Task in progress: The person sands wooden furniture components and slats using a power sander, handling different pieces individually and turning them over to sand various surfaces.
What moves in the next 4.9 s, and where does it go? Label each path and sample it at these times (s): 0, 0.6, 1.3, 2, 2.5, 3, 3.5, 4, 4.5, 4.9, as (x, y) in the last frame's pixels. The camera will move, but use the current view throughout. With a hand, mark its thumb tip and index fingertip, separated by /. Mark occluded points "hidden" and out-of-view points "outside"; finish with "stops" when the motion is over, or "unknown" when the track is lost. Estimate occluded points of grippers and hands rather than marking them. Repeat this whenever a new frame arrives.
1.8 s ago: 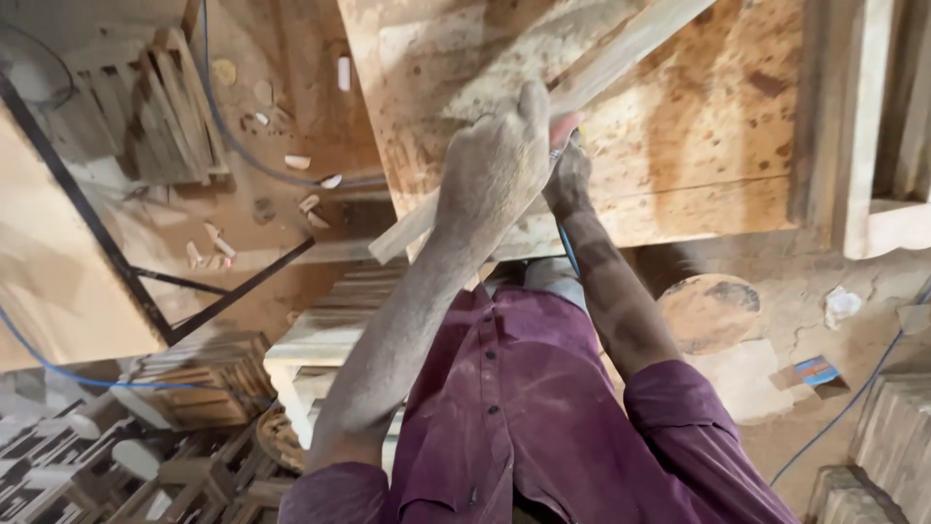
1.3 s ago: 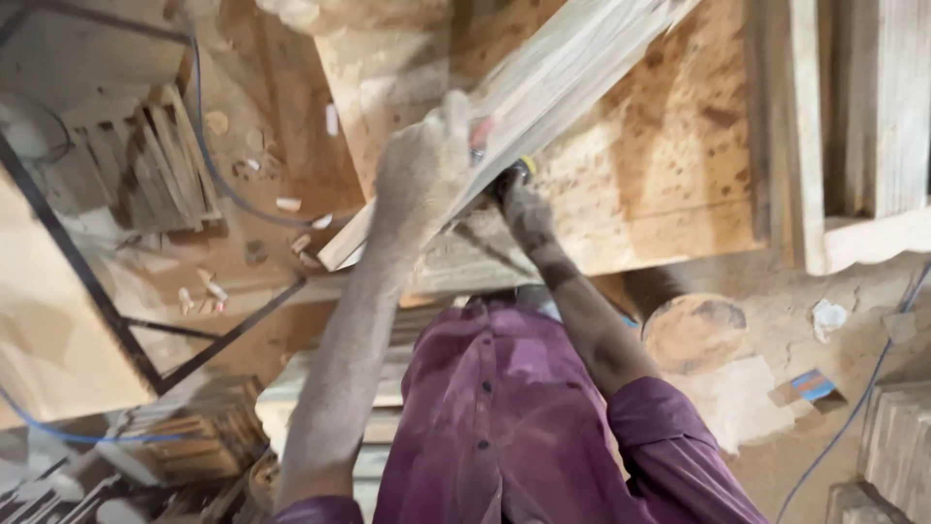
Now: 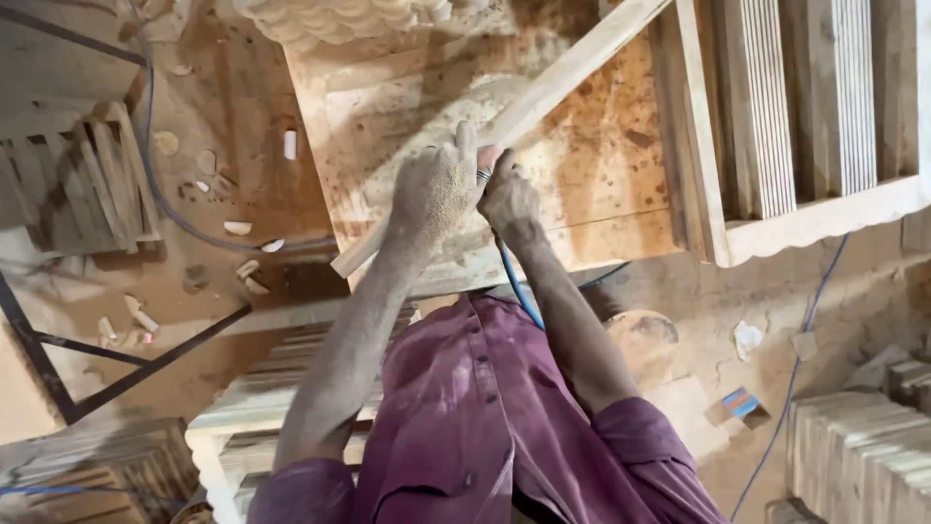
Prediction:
slatted wooden frame: (516, 124) (483, 174) (501, 146) (511, 98) (483, 114) (459, 152) (456, 183) (501, 145) (510, 126) (537, 73)
black and yellow power sander with blue hose: (496, 178) (492, 203) (533, 152) (623, 59) (507, 134) (515, 152) (441, 228) (503, 173) (648, 121) outside
left hand: (497, 156)/(462, 136) (464, 213)/(424, 207) (422, 191)/(397, 191) (421, 188)/(386, 189) (419, 186)/(386, 175) (419, 191)/(407, 173) (418, 196)/(417, 192) (420, 205)/(413, 196) (423, 192)/(394, 176) (443, 178)/(389, 172)
right hand: (486, 180)/(522, 149) (478, 216)/(508, 183) (526, 168)/(554, 140) (610, 71)/(673, 33) (502, 133)/(553, 82) (505, 150)/(553, 111) (413, 236)/(466, 209) (495, 194)/(534, 169) (637, 122)/(712, 89) outside

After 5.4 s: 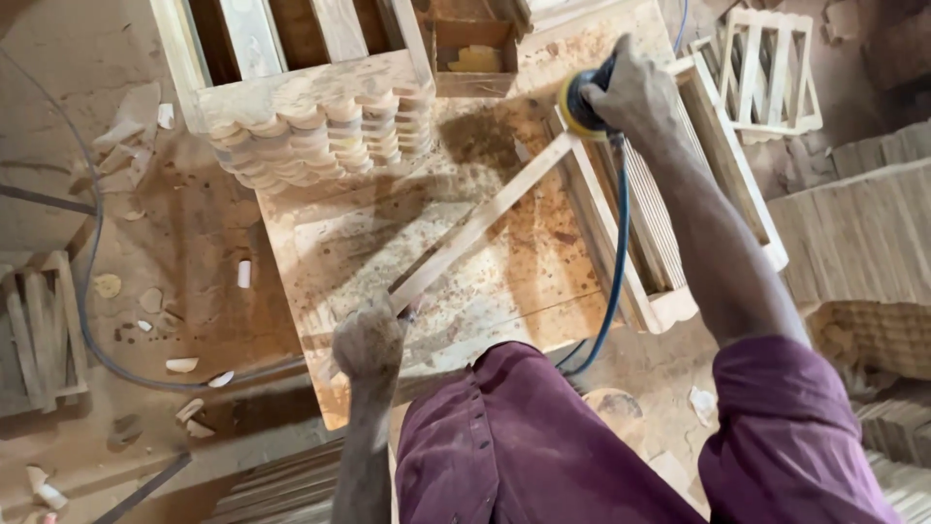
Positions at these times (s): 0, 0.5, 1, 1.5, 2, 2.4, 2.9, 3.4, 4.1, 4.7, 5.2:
slatted wooden frame: (480, 223) (473, 227) (465, 224) (472, 279) (474, 247) (479, 237) (474, 259) (431, 308) (427, 332) (418, 333) (447, 299)
black and yellow power sander with blue hose: (592, 105) (547, 126) (536, 108) (492, 222) (544, 162) (579, 128) (434, 278) (395, 329) (262, 458) (374, 368) (354, 385)
left hand: (419, 300)/(383, 310) (408, 300)/(383, 298) (410, 299)/(383, 311) (428, 316)/(401, 330) (428, 311)/(384, 314) (426, 303)/(385, 314) (381, 341)/(379, 349) (347, 413)/(330, 384) (351, 408)/(339, 386) (343, 424)/(329, 395) (337, 419)/(327, 392)
right hand: (592, 87)/(626, 52) (549, 106)/(578, 68) (533, 97)/(565, 51) (483, 219)/(508, 177) (542, 159)/(575, 122) (571, 113)/(601, 79) (440, 283)/(451, 236) (381, 311)/(388, 295) (244, 458)/(245, 440) (359, 360)/(372, 344) (354, 399)/(356, 394)

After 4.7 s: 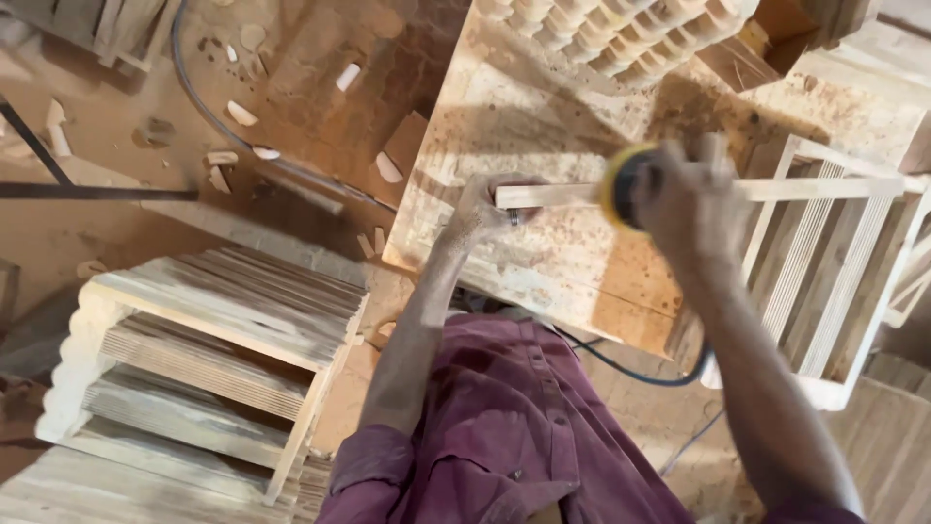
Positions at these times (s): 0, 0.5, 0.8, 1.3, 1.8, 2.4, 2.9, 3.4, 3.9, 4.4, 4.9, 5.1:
slatted wooden frame: (691, 192) (694, 190) (671, 204) (675, 238) (687, 231) (712, 195) (677, 164) (520, 70) (696, 157) (725, 166) stops
black and yellow power sander with blue hose: (637, 188) (632, 184) (825, 210) (744, 230) (636, 220) (712, 324) (700, 324) (787, 298) (658, 252) (609, 223) (662, 182) (653, 203)
left hand: (534, 211)/(542, 180) (511, 205)/(522, 178) (512, 232)/(517, 198) (537, 260)/(512, 241) (524, 258)/(505, 237) (691, 214)/(683, 184) (674, 165)/(660, 148) outside/(525, 16) (658, 142)/(677, 147) (669, 234)/(646, 212) (677, 217)/(652, 200) (678, 207)/(658, 189)
right hand: (636, 170)/(654, 168) (618, 195)/(627, 193) (867, 200)/(873, 205) (730, 202)/(730, 187) (646, 225)/(655, 212) (703, 324)/(761, 326) (680, 326)/(732, 330) (770, 305)/(805, 321) (645, 262)/(679, 256) (593, 221)/(620, 212) (659, 184)/(678, 177) (633, 203)/(652, 197)

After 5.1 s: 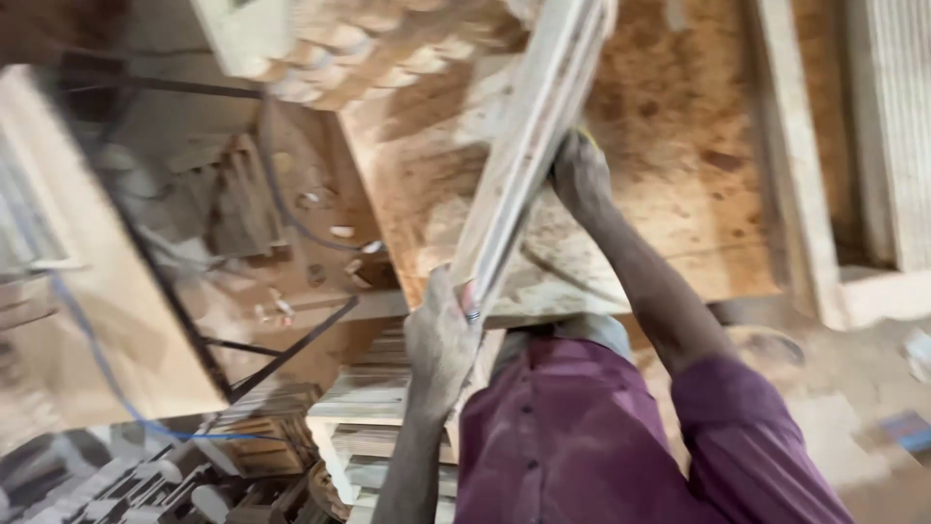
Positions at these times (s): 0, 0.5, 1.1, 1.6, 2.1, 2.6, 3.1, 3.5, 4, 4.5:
slatted wooden frame: (524, 167) (474, 199) (453, 209) (545, 179) (517, 212) (498, 230) (502, 220) (514, 200) (504, 222) (513, 259)
black and yellow power sander with blue hose: (572, 151) (500, 271) (584, 159) (618, 102) (552, 180) (499, 271) (594, 119) (606, 123) (603, 90) (573, 179)
left hand: (470, 286)/(445, 274) (412, 270)/(390, 267) (377, 291)/(359, 286) (493, 289)/(462, 285) (508, 270)/(476, 267) (465, 246)/(430, 226) (463, 271)/(433, 267) (471, 278)/(437, 265) (482, 307)/(460, 295) (484, 313)/(472, 279)
right hand: (548, 171)/(566, 146) (497, 285)/(496, 266) (579, 172)/(612, 142) (592, 104)/(641, 69) (576, 148)/(528, 150) (485, 294)/(512, 254) (590, 145)/(637, 111) (595, 145)/(648, 102) (578, 85)/(642, 34) (546, 183)/(604, 131)

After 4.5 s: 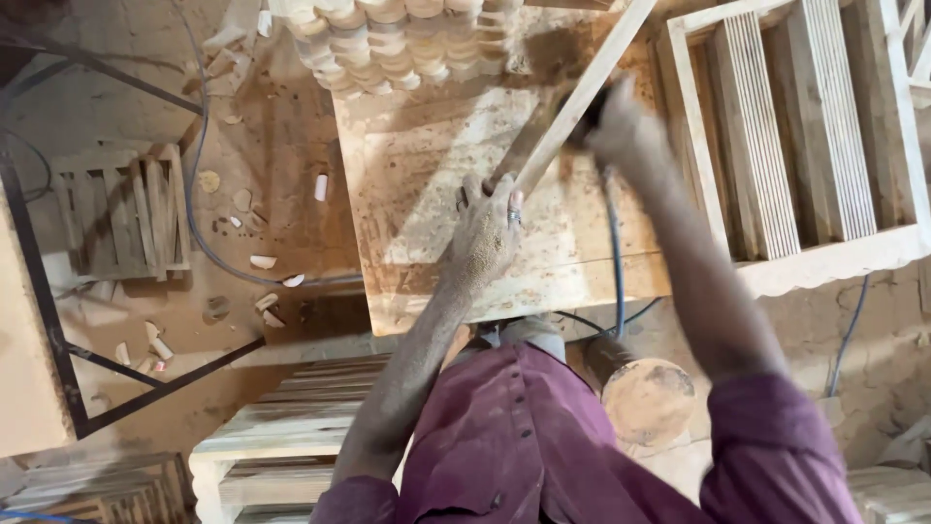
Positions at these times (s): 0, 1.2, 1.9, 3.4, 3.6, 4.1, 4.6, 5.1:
slatted wooden frame: (550, 146) (550, 139) (650, 85) (493, 72) (469, 73) (462, 60) (464, 95) (471, 77)
black and yellow power sander with blue hose: (588, 119) (563, 148) (710, 167) outside outside outside outside outside
left hand: (518, 192)/(508, 170) (523, 139)/(522, 114) (675, 94)/(639, 78) (404, 171)/(367, 138) (407, 182)/(370, 142) (403, 175)/(365, 137) (420, 203)/(384, 173) (405, 182)/(369, 144)
right hand: (569, 116)/(614, 86) (552, 173)/(587, 140) (707, 183)/(756, 166) outside outside outside outside outside

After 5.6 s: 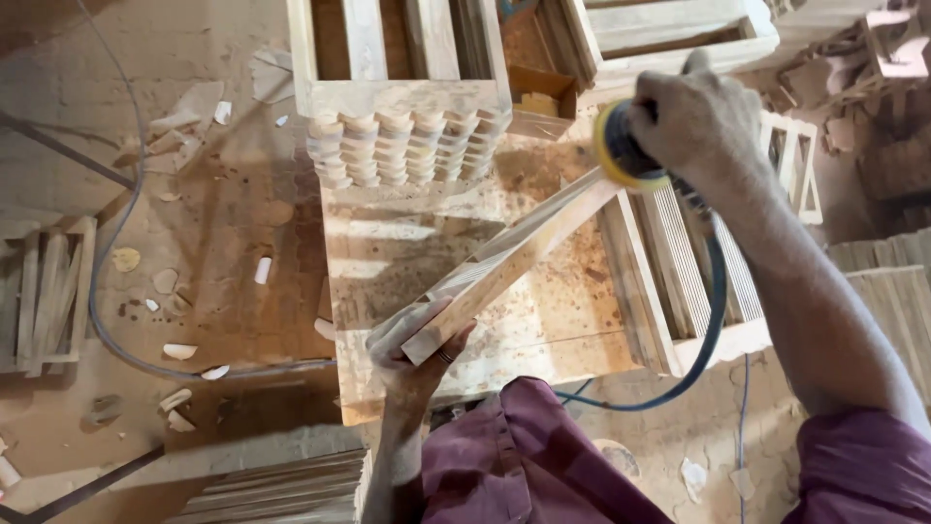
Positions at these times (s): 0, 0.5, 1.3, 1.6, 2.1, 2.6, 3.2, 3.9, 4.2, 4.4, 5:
slatted wooden frame: (516, 255) (505, 256) (506, 249) (517, 244) (497, 238) (495, 222) (485, 225) (529, 198) (528, 219) (527, 221) (578, 244)
black and yellow power sander with blue hose: (636, 144) (569, 177) (538, 202) (471, 245) (477, 248) (392, 311) (367, 326) (451, 259) (643, 88) (668, 94) (554, 242)
left hand: (470, 326)/(444, 294) (464, 319)/(436, 288) (458, 316)/(433, 284) (460, 315)/(436, 287) (451, 311)/(423, 283) (449, 318)/(429, 303) (442, 322)/(414, 300) (434, 307)/(416, 287) (461, 320)/(432, 284) (478, 301)/(394, 264) (501, 329)/(346, 331)
right hand: (632, 114)/(641, 97) (561, 147)/(570, 128) (524, 186)/(529, 171) (456, 239)/(456, 214) (466, 236)/(477, 216) (396, 322)/(390, 285) (377, 325)/(362, 295) (449, 269)/(427, 247) (651, 54)/(668, 52) (639, 65)/(649, 53) (568, 213)/(575, 220)

